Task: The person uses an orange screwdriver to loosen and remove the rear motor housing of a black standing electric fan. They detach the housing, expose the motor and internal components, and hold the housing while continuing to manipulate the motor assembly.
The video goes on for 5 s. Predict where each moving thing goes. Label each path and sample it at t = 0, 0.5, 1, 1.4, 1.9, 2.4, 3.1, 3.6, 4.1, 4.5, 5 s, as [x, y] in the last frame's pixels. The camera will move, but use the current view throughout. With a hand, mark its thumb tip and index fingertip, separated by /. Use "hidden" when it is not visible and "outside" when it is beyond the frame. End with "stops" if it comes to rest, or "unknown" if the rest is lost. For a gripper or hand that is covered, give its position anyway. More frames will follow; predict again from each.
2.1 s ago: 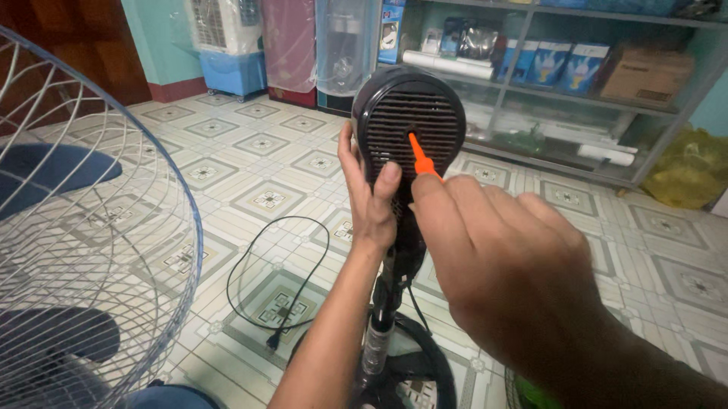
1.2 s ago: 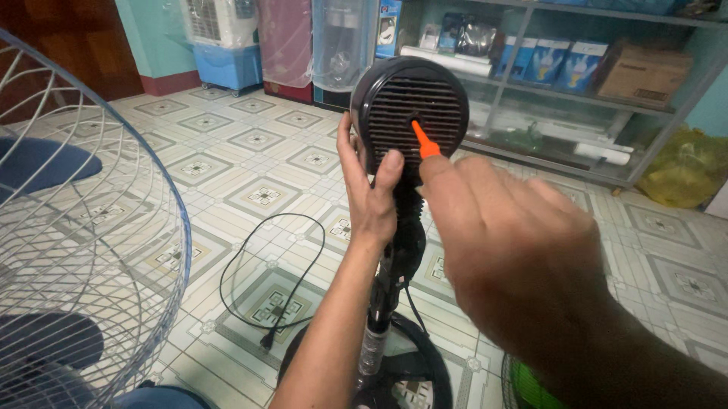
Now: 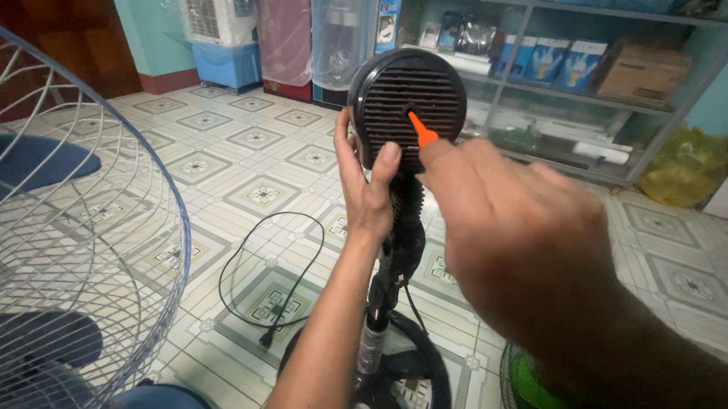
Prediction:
orange screwdriver: [427, 136] [431, 133] [424, 125] [445, 130] [455, 128] [450, 127] [436, 124] [433, 133] [441, 128] [443, 130] [453, 131]
left hand: [390, 149]/[348, 108] [395, 151]/[353, 112] [389, 145]/[351, 108] [410, 153]/[353, 111] [420, 152]/[348, 112] [401, 149]/[347, 111] [394, 148]/[347, 112] [398, 155]/[350, 113] [401, 153]/[349, 114] stops
right hand: [440, 178]/[439, 163] [448, 175]/[450, 155] [440, 164]/[450, 150] [465, 170]/[470, 152] [472, 160]/[485, 148] [466, 157]/[477, 147] [459, 160]/[467, 146] [447, 178]/[474, 164] [460, 166]/[481, 147] [457, 163]/[490, 140] [471, 160]/[487, 137]

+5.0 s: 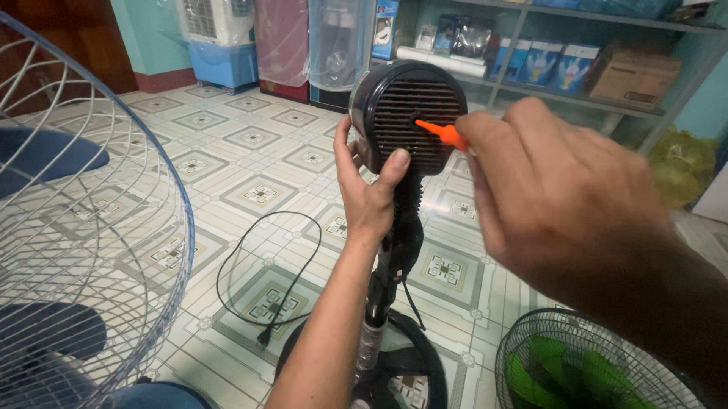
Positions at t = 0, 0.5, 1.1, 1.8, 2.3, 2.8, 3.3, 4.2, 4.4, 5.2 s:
orange screwdriver: [450, 135] [444, 139] [461, 135] [430, 132] [431, 133] [416, 123] [443, 135] [435, 128] [443, 126] [433, 125]
right hand: [468, 163]/[483, 142] [464, 173]/[467, 158] [467, 178]/[518, 144] [447, 176]/[484, 148] [441, 172]/[486, 145] [445, 155]/[469, 130] [452, 179]/[497, 146] [463, 174]/[499, 138] [463, 164]/[497, 137] [458, 175]/[485, 134]

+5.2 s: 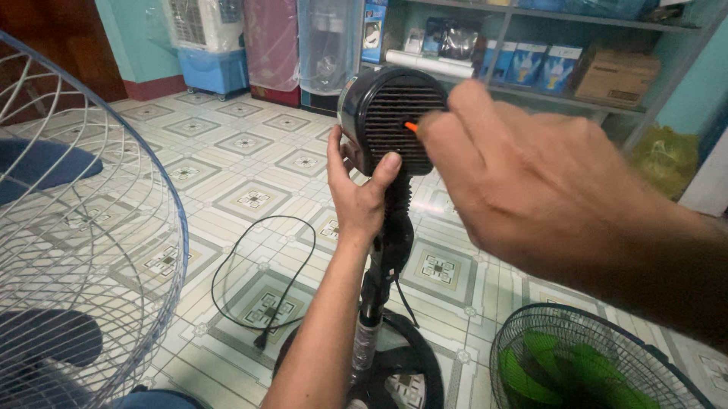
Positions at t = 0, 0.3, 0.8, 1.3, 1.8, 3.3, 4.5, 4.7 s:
orange screwdriver: [413, 127] [417, 135] [424, 137] [444, 156] [509, 190] [415, 195] [399, 182] [394, 189]
black standing fan: [396, 211] [395, 212] [395, 211] [393, 212] [393, 212] [372, 231] [376, 230] [372, 225]
left hand: [394, 159]/[338, 128] [395, 159]/[337, 128] [394, 159]/[335, 129] [390, 163]/[336, 129] [386, 164]/[333, 127] [377, 196]/[293, 135] [377, 205]/[346, 168] [365, 201]/[358, 182]
right hand: [438, 175]/[463, 135] [442, 180]/[460, 140] [442, 174]/[451, 153] [427, 223]/[488, 180] [494, 240]/[551, 243] [369, 199]/[423, 160] [356, 187]/[359, 172] [358, 205]/[354, 179]

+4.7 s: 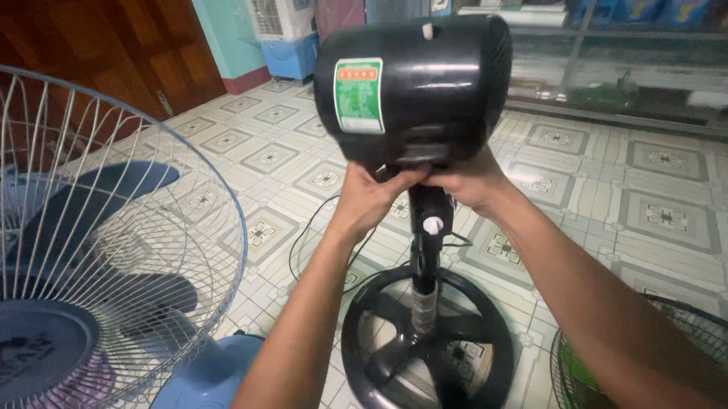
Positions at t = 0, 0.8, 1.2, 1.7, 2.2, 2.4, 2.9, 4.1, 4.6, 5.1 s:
orange screwdriver: [454, 162] [436, 188] [461, 223] [459, 223] [466, 220] [471, 221] [489, 221] outside outside outside
black standing fan: [429, 199] [411, 195] [415, 189] [426, 193] [427, 197] [424, 195] [389, 285] stops
left hand: [421, 174]/[415, 155] [413, 159]/[393, 166] [425, 177]/[405, 168] [442, 183]/[418, 181] [444, 186]/[422, 191] [450, 187]/[413, 181] [469, 245]/[364, 206] outside outside [652, 330]/[651, 321]
right hand: [416, 179]/[412, 152] [417, 199]/[411, 175] [419, 188]/[415, 177] [424, 200]/[418, 191] [436, 204]/[424, 194] [426, 208]/[423, 192] [462, 241]/[472, 186] outside outside [684, 336]/[683, 323]

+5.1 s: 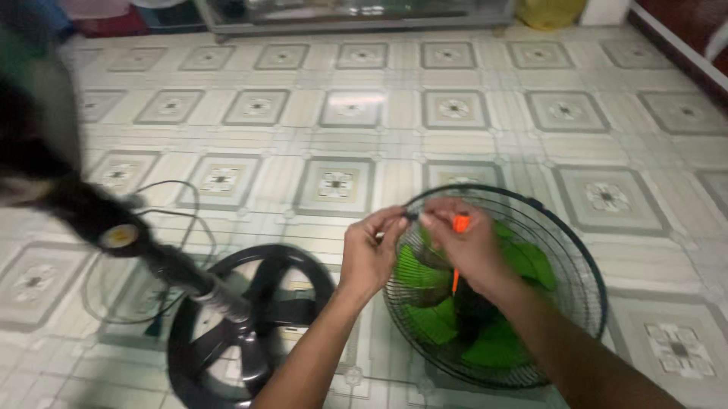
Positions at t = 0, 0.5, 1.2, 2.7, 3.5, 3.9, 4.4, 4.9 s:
orange screwdriver: [458, 244] [260, 84] outside [113, 30] [85, 44] [64, 44] [108, 64] [123, 2]
black standing fan: [114, 233] [114, 233] [97, 218] [115, 218] [99, 216] [90, 222] [103, 216] [94, 221]
small black oscillation knob: [411, 215] [166, 31] outside outside outside outside outside outside
left hand: [403, 225]/[404, 216] [170, 202]/outside outside outside outside outside outside/[8, 19] outside
right hand: [424, 220]/[426, 207] [180, 16]/outside outside outside outside outside outside outside

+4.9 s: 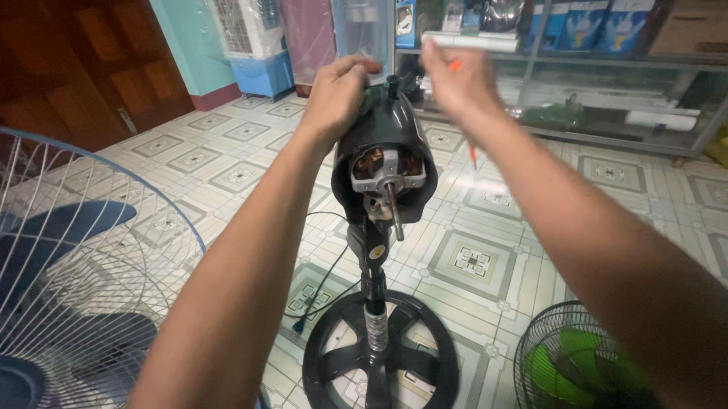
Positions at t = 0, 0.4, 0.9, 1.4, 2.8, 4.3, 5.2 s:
orange screwdriver: [465, 119] [452, 88] [448, 92] [501, 182] outside [574, 313] [476, 189]
small black oscillation knob: [392, 84] [390, 89] [407, 77] [395, 64] stops
round black motor front cover: hidden hidden hidden outside outside [507, 287] [364, 171]
left hand: [371, 72]/[384, 72] [397, 91]/[389, 93] [398, 80]/[387, 75] [382, 168]/[343, 103] outside/[565, 390] [494, 306]/[451, 256] [374, 198]/[320, 136]
right hand: [415, 48]/[416, 75] [391, 80]/[394, 78] [416, 78]/[409, 60] [456, 166]/[459, 114] outside [534, 291]/[538, 273] [431, 166]/[438, 141]

